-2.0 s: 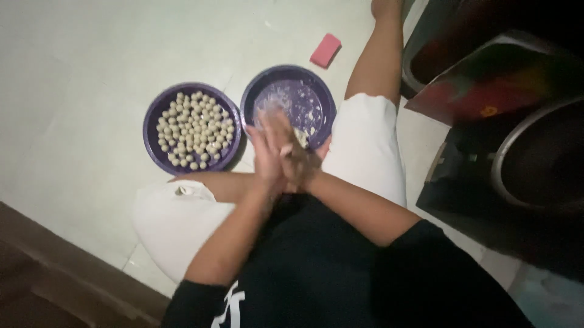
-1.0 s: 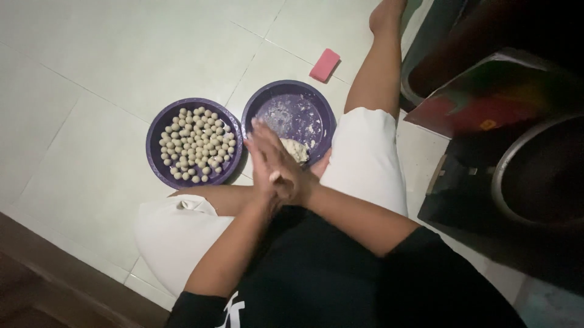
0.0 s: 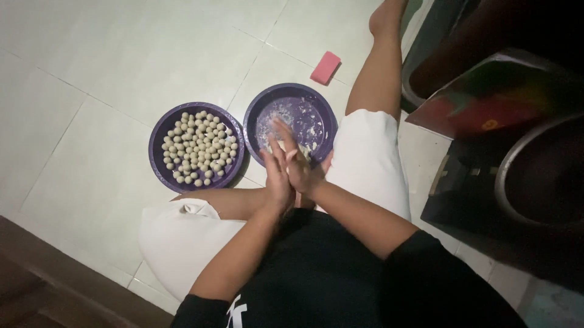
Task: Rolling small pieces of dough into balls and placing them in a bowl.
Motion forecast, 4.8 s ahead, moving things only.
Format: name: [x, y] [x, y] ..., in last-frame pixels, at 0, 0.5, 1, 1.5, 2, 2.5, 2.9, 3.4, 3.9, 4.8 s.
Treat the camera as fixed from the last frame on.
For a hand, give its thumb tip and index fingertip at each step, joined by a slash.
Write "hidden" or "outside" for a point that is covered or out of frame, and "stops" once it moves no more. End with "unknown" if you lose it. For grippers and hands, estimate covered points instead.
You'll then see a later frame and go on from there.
large lump of dough: [302, 152] [302, 152] [302, 152] [302, 152] [302, 152] [302, 152] [302, 152] [302, 152] [302, 152] [285, 153]
left hand: [243, 148]/[258, 131] [245, 150]/[260, 131] [256, 152]/[270, 137] [253, 149]/[267, 133] [246, 147]/[261, 136] [253, 149]/[264, 129] [254, 147]/[271, 134] [255, 152]/[269, 154] [222, 152]/[230, 150] [263, 158]/[259, 151]
right hand: [290, 159]/[270, 126] [287, 179]/[261, 139] [289, 164]/[268, 129] [293, 161]/[268, 127] [273, 179]/[264, 146] [271, 186]/[275, 145] [284, 182]/[263, 141] [273, 149]/[274, 127] [285, 150]/[286, 137] [276, 161]/[274, 157]

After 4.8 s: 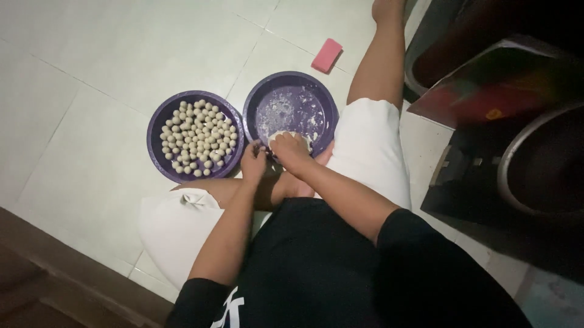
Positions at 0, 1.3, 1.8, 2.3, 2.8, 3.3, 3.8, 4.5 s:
left hand: [264, 148]/[260, 141] [275, 156]/[274, 147] [272, 157]/[273, 145] [244, 127]/[271, 128] [253, 135]/[274, 124] [257, 140]/[273, 123] [242, 141]/[267, 138] [245, 142]/[266, 137]
right hand: [278, 150]/[276, 146] [283, 155]/[282, 142] [281, 148]/[283, 146] [275, 175]/[269, 164] [276, 156]/[261, 123] [294, 147]/[266, 115] [273, 152]/[268, 122] [301, 139]/[273, 113]

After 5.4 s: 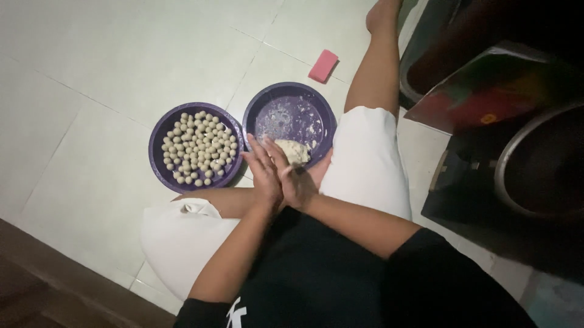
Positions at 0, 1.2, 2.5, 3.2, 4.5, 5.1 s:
large lump of dough: [292, 152] [292, 152] [292, 152] [292, 152] [292, 152] [273, 147]
left hand: [238, 151]/[256, 143] [243, 152]/[257, 140] [246, 154]/[257, 139] [254, 152]/[265, 135] [218, 158]/[217, 156] [223, 158]/[227, 161]
right hand: [290, 165]/[262, 136] [289, 144]/[269, 122] [290, 151]/[269, 123] [291, 149]/[270, 120] [284, 131]/[283, 117] [278, 157]/[268, 137]

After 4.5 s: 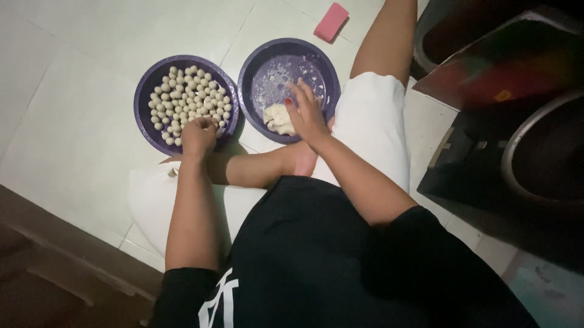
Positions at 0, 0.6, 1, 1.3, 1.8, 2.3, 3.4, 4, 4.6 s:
large lump of dough: [279, 119] [276, 116] [279, 115] [280, 116] [277, 114] [277, 116] [296, 119] stops
left hand: [214, 126]/[213, 124] [220, 126]/[224, 129] [230, 116]/[232, 117] [222, 118]/[212, 121] [223, 126]/[229, 128] [237, 126]/[234, 123] [225, 89]/[261, 81] [255, 96]/[270, 92] [239, 109]/[270, 88]
right hand: [287, 100]/[287, 84] [278, 128]/[269, 106] [275, 128]/[267, 117] [276, 124]/[275, 124] [278, 125]/[282, 121] [282, 126]/[285, 116] [273, 143]/[259, 129] [281, 109]/[271, 104] [281, 133]/[260, 89]

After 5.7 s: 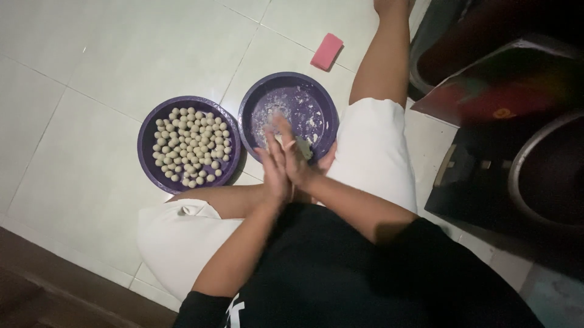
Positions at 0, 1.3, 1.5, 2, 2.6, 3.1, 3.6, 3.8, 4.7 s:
large lump of dough: [302, 149] [302, 149] [302, 149] [302, 149] [302, 149] [302, 149] [302, 149] [274, 154] [277, 150]
left hand: [260, 150]/[267, 130] [248, 146]/[252, 126] [251, 150]/[258, 131] [238, 142]/[251, 124] [261, 139]/[271, 128] [206, 137]/[219, 136] [218, 136]/[220, 136] [227, 165]/[227, 165] [266, 157]/[265, 158]
right hand: [292, 145]/[268, 119] [290, 169]/[261, 129] [300, 149]/[270, 116] [285, 178]/[253, 136] [292, 162]/[265, 121] [288, 132]/[276, 124] [283, 144]/[278, 133] [285, 158]/[281, 142] [285, 162]/[277, 138]

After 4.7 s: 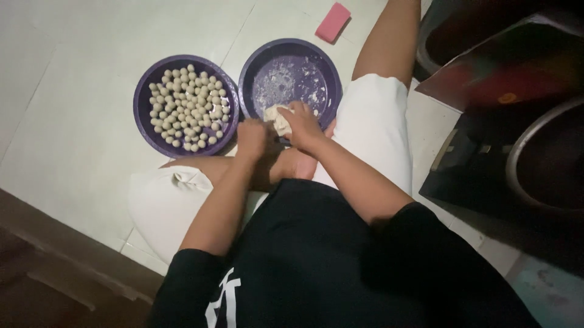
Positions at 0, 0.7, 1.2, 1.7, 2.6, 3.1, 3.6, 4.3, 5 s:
large lump of dough: [279, 119] [285, 119] [286, 119] [306, 114] stops
left hand: [267, 130]/[266, 131] [272, 129]/[274, 126] [264, 117]/[263, 117] [247, 104]/[271, 109] [262, 115]/[277, 109] [244, 117]/[262, 101] [246, 119]/[261, 97] [258, 122]/[270, 103] [243, 113]/[265, 96]
right hand: [286, 137]/[280, 111] [289, 133]/[282, 111] [277, 133]/[276, 102] [270, 132]/[270, 127] [285, 147]/[258, 101] [279, 160]/[251, 113] [281, 142]/[274, 105] [298, 128]/[273, 91] [299, 129]/[271, 95]

